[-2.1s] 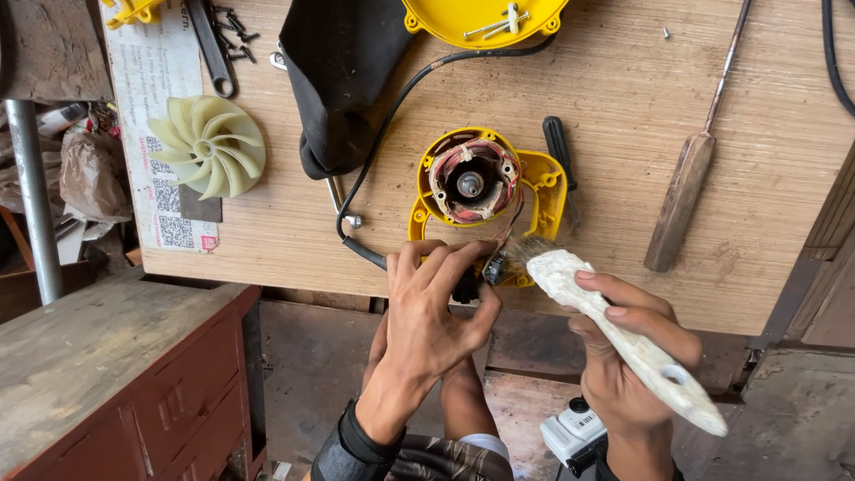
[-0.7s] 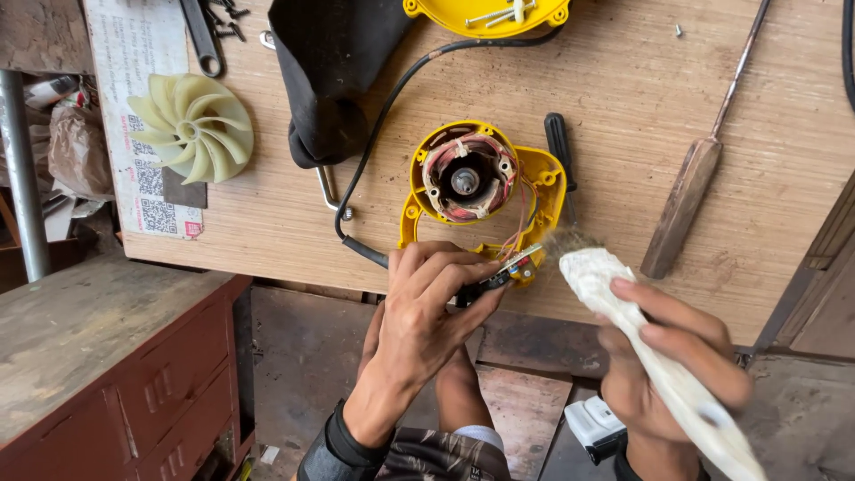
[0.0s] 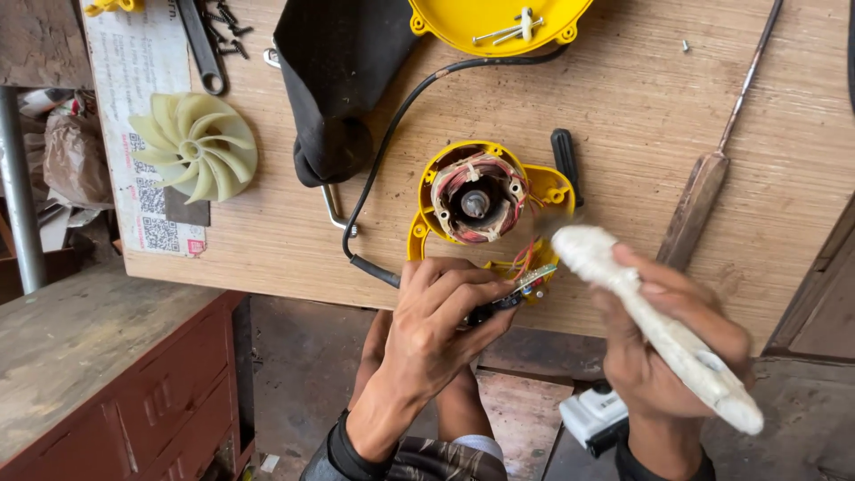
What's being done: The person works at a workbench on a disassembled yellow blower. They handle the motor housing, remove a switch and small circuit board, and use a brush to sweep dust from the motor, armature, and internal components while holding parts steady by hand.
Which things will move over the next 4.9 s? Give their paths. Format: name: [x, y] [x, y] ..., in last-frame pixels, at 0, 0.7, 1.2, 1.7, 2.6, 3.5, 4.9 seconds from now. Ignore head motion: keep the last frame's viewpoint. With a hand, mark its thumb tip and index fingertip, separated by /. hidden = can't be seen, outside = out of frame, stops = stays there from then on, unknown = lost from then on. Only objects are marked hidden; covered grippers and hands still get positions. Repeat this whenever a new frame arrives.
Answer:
white-handled paintbrush: [644, 318] [621, 328] [672, 318] [630, 338] [661, 303] [559, 302] [680, 355]
black trigger switch: [484, 311] [464, 293] [475, 299] [482, 300] [485, 298] [471, 281] [486, 292]
small green circuit board: [534, 279] [512, 281] [522, 273] [527, 267] [532, 270] [529, 269] [544, 256]
left hand: [510, 313]/[502, 283] [499, 311]/[504, 283] [490, 315]/[516, 285] [495, 320]/[519, 288] [497, 319]/[524, 285] [501, 306]/[516, 278] [518, 311]/[498, 265]
right hand: [616, 299]/[674, 294] [598, 305]/[655, 293] [610, 294]/[666, 283] [590, 316]/[632, 296] [611, 287]/[663, 270] [564, 296]/[553, 255] [596, 338]/[622, 301]

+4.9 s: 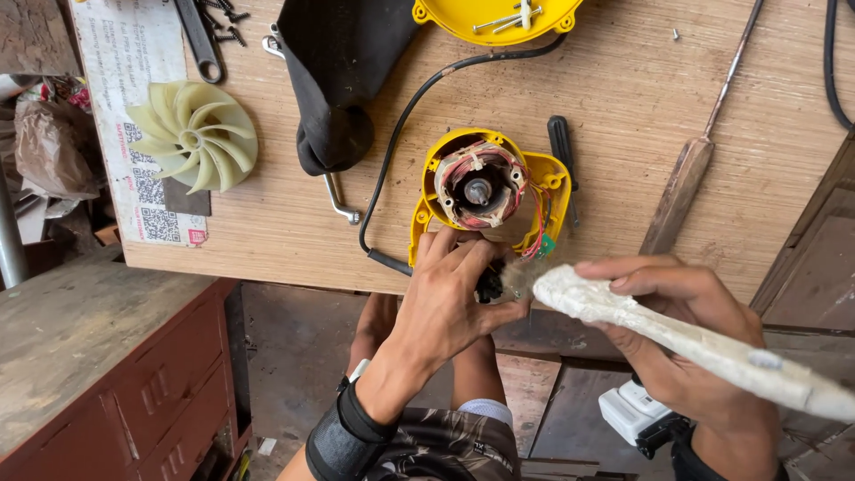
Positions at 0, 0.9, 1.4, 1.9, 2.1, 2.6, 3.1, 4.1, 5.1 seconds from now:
white-handled paintbrush: [675, 334] [620, 313] [649, 318] [665, 298] [686, 304] [685, 329] [656, 305] [643, 316] [652, 352]
black trigger switch: [489, 282] [488, 282] [487, 283] [490, 284] [490, 281] [501, 284] [496, 280] [523, 272] [524, 277]
small green circuit board: [544, 246] [518, 276] [520, 278] [541, 272] [541, 262] [533, 253] [534, 251] [552, 239] [558, 246]
left hand: [519, 299]/[501, 256] [518, 289]/[504, 252] [520, 295]/[506, 257] [519, 283]/[510, 260] [516, 276]/[512, 253] [521, 282]/[514, 251] [520, 280]/[517, 250] [520, 258]/[520, 238] [519, 260]/[520, 246]
right hand: [598, 321]/[621, 286] [589, 294]/[602, 264] [602, 296]/[614, 271] [619, 278]/[650, 253] [627, 282]/[667, 259] [631, 308]/[675, 297] [599, 289]/[649, 271] [605, 305]/[648, 298] [621, 340]/[674, 330]

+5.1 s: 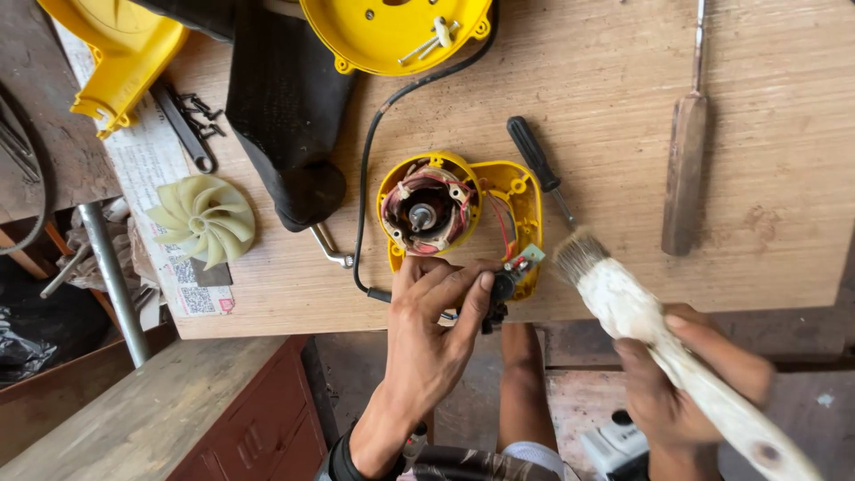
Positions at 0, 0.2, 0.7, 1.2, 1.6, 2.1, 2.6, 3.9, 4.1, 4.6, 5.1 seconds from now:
white-handled paintbrush: [675, 361] [676, 372] [596, 372] [582, 387] [688, 354] [650, 343] [632, 344] [644, 405] [638, 405] [603, 398] [596, 385]
black trigger switch: [497, 297] [498, 293] [501, 294] [501, 299] [500, 298] [492, 294] [498, 302] [478, 308] [476, 309] [466, 306] [458, 310]
small green circuit board: [529, 257] [531, 253] [528, 256] [530, 258] [525, 256] [517, 252] [522, 260] [531, 259] [526, 259] [521, 267] [503, 288]
left hand: [488, 280]/[490, 263] [488, 278]/[492, 263] [496, 286]/[496, 263] [496, 288]/[497, 266] [495, 289]/[494, 265] [479, 279]/[479, 262] [471, 304]/[467, 272] [488, 326]/[461, 281] [487, 325]/[457, 282] [482, 328]/[449, 273] [474, 332]/[435, 275]
right hand: [634, 350]/[701, 330] [641, 368]/[699, 346] [569, 367]/[575, 345] [557, 374]/[565, 352] [627, 328]/[682, 306] [604, 333]/[646, 311] [586, 328]/[634, 306] [591, 380]/[628, 358] [590, 387]/[628, 361] [554, 373]/[591, 350] [574, 331]/[564, 313]

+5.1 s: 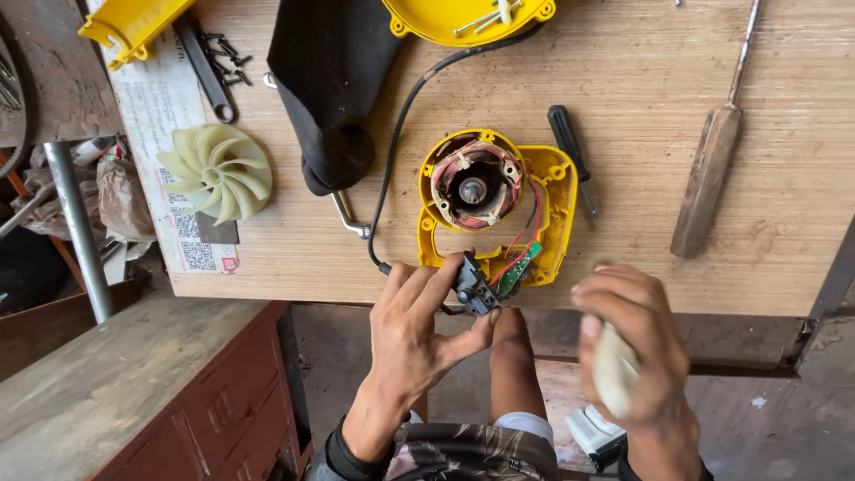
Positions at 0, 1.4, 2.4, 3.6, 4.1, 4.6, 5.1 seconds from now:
white-handled paintbrush: [615, 363] [550, 320] [549, 325] [632, 387] [496, 391] [509, 410] [510, 321]
black trigger switch: [474, 286] [489, 291] [482, 291] [489, 263] [489, 263] [489, 263] [509, 260]
small green circuit board: [518, 269] [511, 254] [510, 256] hidden [488, 293] [506, 279] [521, 266]
black power cord: [393, 150] [393, 150] [393, 150] [380, 164] [396, 152] [389, 148] [384, 148]
left hand: [484, 310]/[453, 250] [494, 332]/[472, 259] [482, 338]/[472, 261] [403, 309]/[397, 277] [393, 307]/[393, 277] [398, 308]/[400, 278] [381, 303]/[396, 276]
right hand: [594, 312]/[589, 293] [527, 299]/[515, 271] [489, 321]/[511, 279] [632, 372]/[650, 367] [477, 366]/[482, 353] [483, 355]/[480, 334] [504, 318]/[479, 279]

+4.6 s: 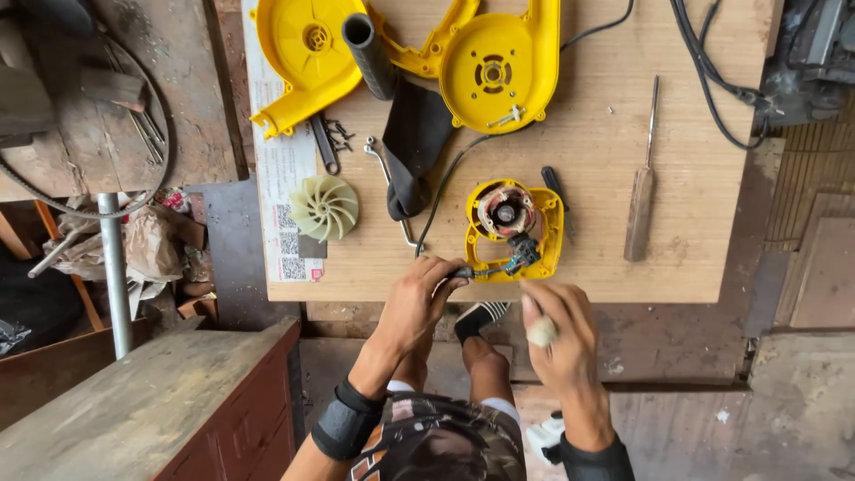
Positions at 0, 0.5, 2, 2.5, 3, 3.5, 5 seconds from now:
white-handled paintbrush: [544, 327] [530, 295] [518, 303] [568, 315] [544, 310] [534, 298] [598, 255]
yellow motor housing with motor: [513, 227] [513, 227] [506, 202] [513, 200] [513, 207] stops
black trigger switch: [522, 250] [527, 254] [543, 200] stops
small green circuit board: [527, 263] [534, 259] hidden [529, 218] stops
black power cord: [441, 187] [436, 187] [426, 183] [425, 185] [421, 178] [436, 159] [435, 163]
left hand: [460, 282]/[460, 263] [445, 283]/[456, 263] [465, 252]/[455, 235] [470, 255]/[460, 232] [461, 273]/[465, 195] [485, 253]/[483, 180] [487, 255]/[476, 192]
right hand: [524, 298]/[523, 281] [525, 295]/[508, 266] [496, 300]/[507, 282] [548, 321]/[574, 312] [528, 304]/[552, 299] [513, 289]/[538, 282] [583, 256]/[604, 244]

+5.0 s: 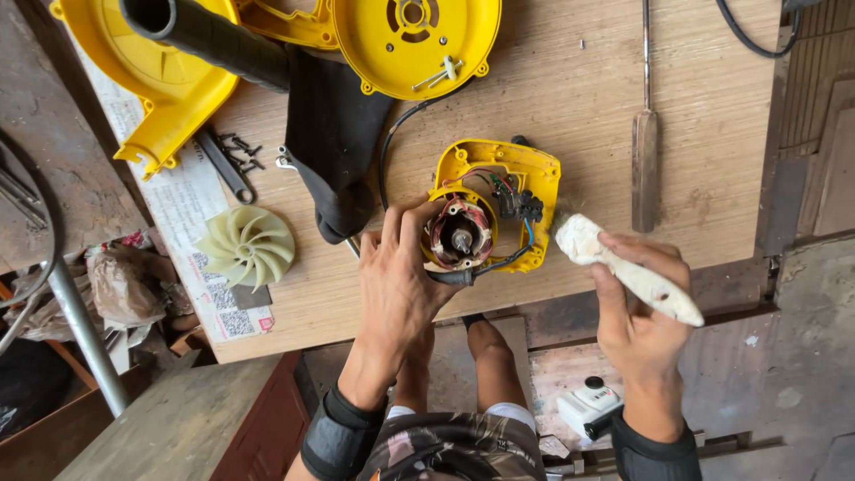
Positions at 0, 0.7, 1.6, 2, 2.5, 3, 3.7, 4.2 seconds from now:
white-handled paintbrush: [621, 267] [605, 244] [621, 208] [598, 220] [607, 209] [587, 212] [589, 215] [626, 226]
yellow motor housing with motor: [489, 214] [498, 211] [497, 220] [495, 229] stops
black power cord: [382, 160] [388, 160] [387, 179] [382, 190] [378, 185] [378, 192] [371, 196] [368, 191]
left hand: [470, 279]/[438, 202] [480, 273]/[447, 198] [477, 280]/[455, 202] [475, 279]/[459, 200] [468, 295]/[474, 195] [482, 284]/[449, 193] stops
right hand: [600, 269]/[629, 251] [593, 243]/[607, 224] [592, 211]/[632, 208] [582, 228]/[606, 229] [581, 221]/[596, 206] [563, 216]/[564, 211] [567, 219]/[573, 217] [613, 223]/[624, 214]

